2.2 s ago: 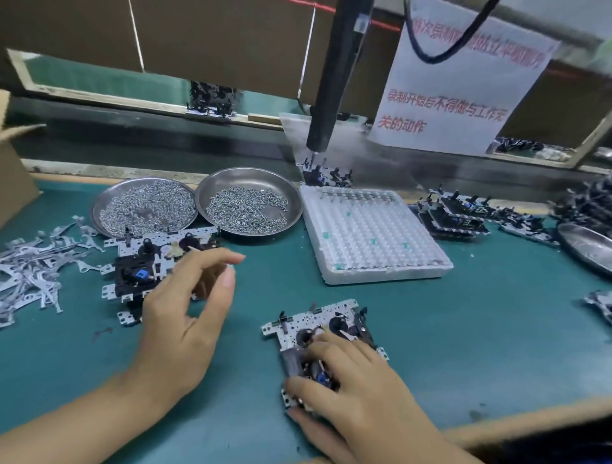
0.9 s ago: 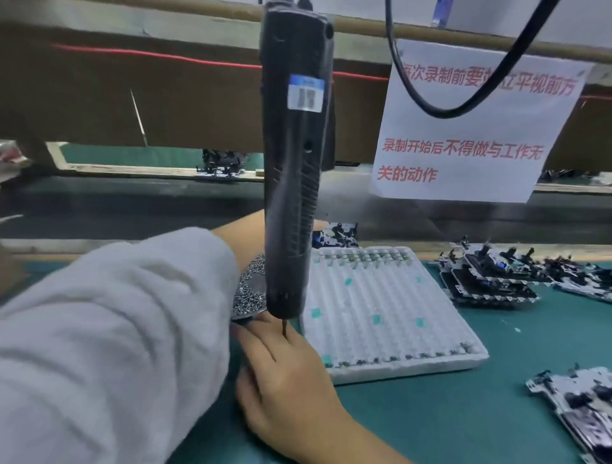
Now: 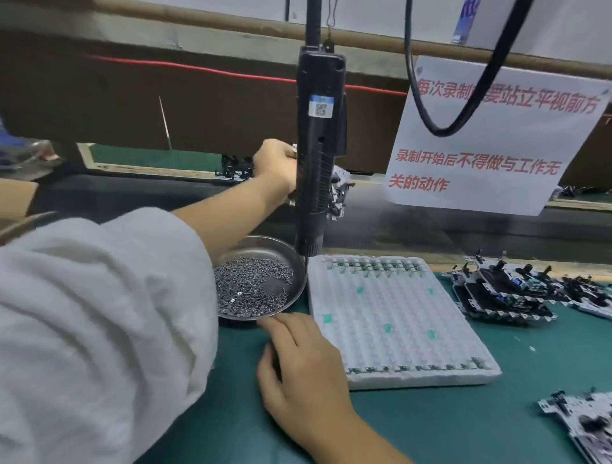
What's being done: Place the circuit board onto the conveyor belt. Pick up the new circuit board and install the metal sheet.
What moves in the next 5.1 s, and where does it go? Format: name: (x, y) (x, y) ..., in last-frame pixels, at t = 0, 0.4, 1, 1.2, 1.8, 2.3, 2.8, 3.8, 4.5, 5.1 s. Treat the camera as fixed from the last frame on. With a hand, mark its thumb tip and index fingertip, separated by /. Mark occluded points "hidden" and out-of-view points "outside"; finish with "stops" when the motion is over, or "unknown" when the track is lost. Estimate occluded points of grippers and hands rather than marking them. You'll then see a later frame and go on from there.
black and silver mechanism board: (259, 224) (198, 207) outside (224, 455) (216, 461) outside (222, 457) stops
small flat metal sheet: hidden hidden hidden hidden hidden (217, 402) (225, 417) outside outside outside
right hand: (267, 347)/(257, 318) (279, 353)/(278, 315) outside outside outside/(208, 452) (223, 412)/(217, 385) (241, 415)/(228, 402) outside outside outside

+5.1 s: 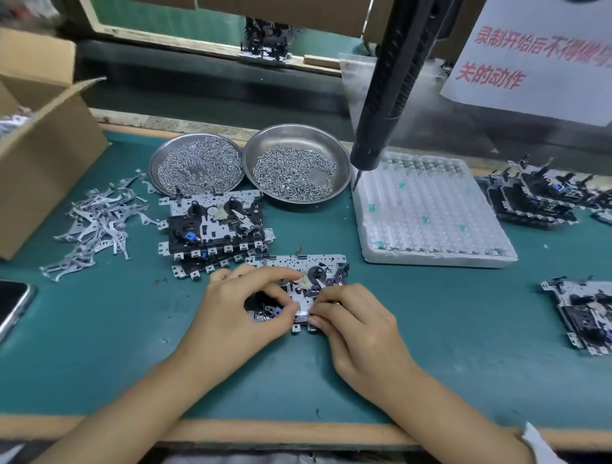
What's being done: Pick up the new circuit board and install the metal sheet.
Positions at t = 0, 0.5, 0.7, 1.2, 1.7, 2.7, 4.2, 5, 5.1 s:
left hand: (302, 303)/(309, 271) (290, 306)/(316, 270) (290, 308)/(314, 269) (300, 311)/(310, 282) (304, 306)/(304, 277) (303, 310)/(303, 274) (305, 313)/(308, 282) (219, 179)/(219, 170) (214, 176)/(214, 171)
right hand: (319, 304)/(318, 307) (319, 303)/(317, 308) (319, 299)/(317, 304) (310, 310)/(313, 309) (323, 306)/(318, 311) (313, 313)/(305, 287) (323, 296)/(308, 287) (300, 183)/(297, 176) (303, 183)/(298, 182)

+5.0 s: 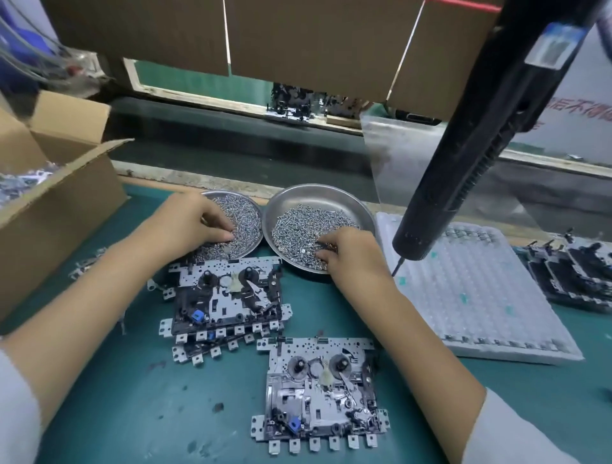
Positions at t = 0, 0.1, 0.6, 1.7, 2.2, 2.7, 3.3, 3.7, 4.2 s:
left hand: (236, 239)/(237, 229) (231, 235)/(232, 230) (221, 210)/(229, 201) (331, 287)/(323, 246) (340, 286)/(331, 250) (322, 297)/(337, 281) (349, 338)/(352, 321) (349, 334)/(352, 316) (349, 329)/(356, 307)
right hand: (321, 246)/(318, 238) (324, 246)/(319, 244) (318, 245)/(315, 237) (341, 287)/(322, 272) (336, 294)/(319, 285) (352, 292)/(342, 285) (454, 235)/(442, 238) (460, 231)/(447, 234) (394, 324)/(384, 303)

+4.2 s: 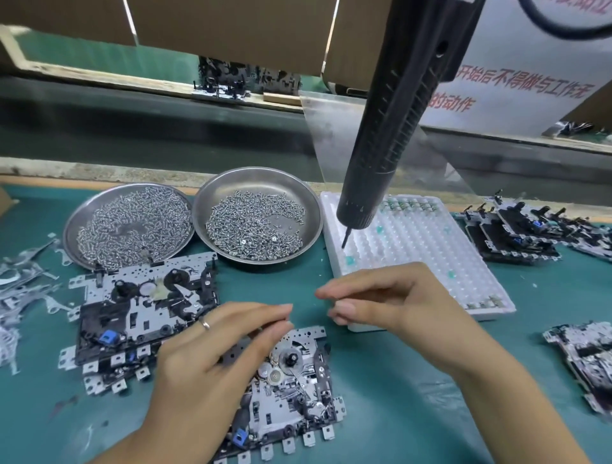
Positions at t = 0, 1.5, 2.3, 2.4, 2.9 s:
small metal tape head with green top: hidden (294, 336) (275, 417) (274, 417) (275, 423)
left hand: (289, 329)/(294, 304) (293, 337)/(293, 296) (243, 385)/(253, 373) (242, 391)/(253, 379) (266, 451)/(262, 410)
right hand: (339, 315)/(327, 294) (296, 341)/(289, 326) (272, 423)/(267, 418) (270, 423)/(267, 418) (274, 432)/(267, 425)

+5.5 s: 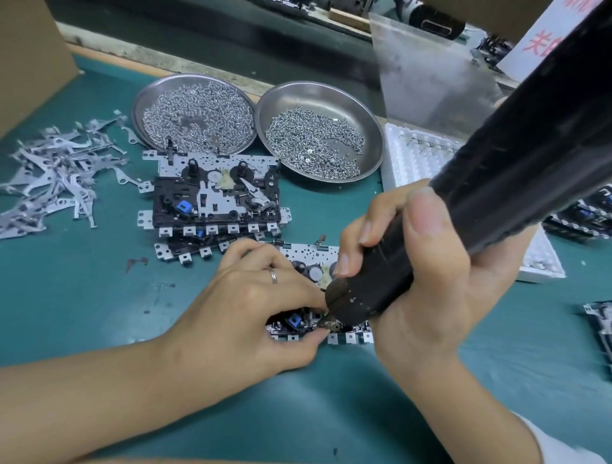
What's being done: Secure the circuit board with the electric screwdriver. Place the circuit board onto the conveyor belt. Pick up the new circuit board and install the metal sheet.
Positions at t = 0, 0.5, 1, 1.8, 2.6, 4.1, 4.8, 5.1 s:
black and silver mechanism board: (316, 294) (316, 294) (316, 294) (318, 298) (326, 310) outside outside outside
left hand: (330, 335)/(327, 319) (330, 334)/(323, 323) (327, 332)/(335, 310) (330, 355)/(333, 266) (265, 211)/(285, 215) (292, 226)/(293, 221) (257, 242)/(263, 141) (250, 241)/(256, 145)

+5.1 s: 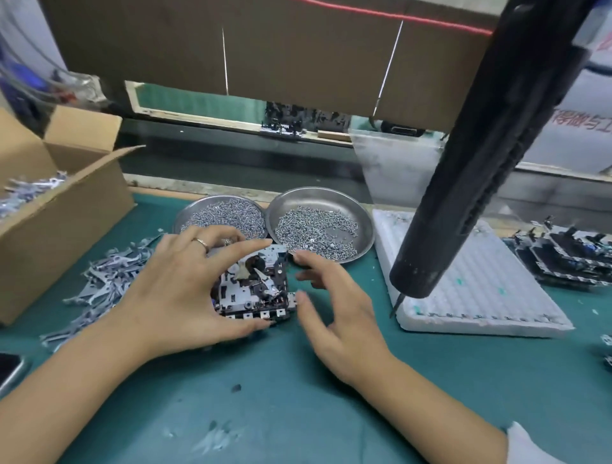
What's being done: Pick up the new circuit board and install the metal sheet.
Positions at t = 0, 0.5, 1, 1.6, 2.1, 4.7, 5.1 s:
black and silver mechanism board: (239, 284) (351, 368) (332, 371) (324, 373) (316, 367) (330, 353) (330, 354)
left hand: (268, 324)/(268, 244) (379, 438)/(372, 317) (366, 445)/(344, 343) (156, 240)/(151, 230) (157, 246)/(151, 235) (176, 241)/(165, 231) (162, 242)/(165, 225)
right hand: (296, 291)/(287, 254) (365, 230)/(347, 232) (346, 300)/(327, 278) (320, 333)/(307, 302) (284, 427)/(278, 334) (308, 389)/(293, 326) (307, 392)/(292, 327)

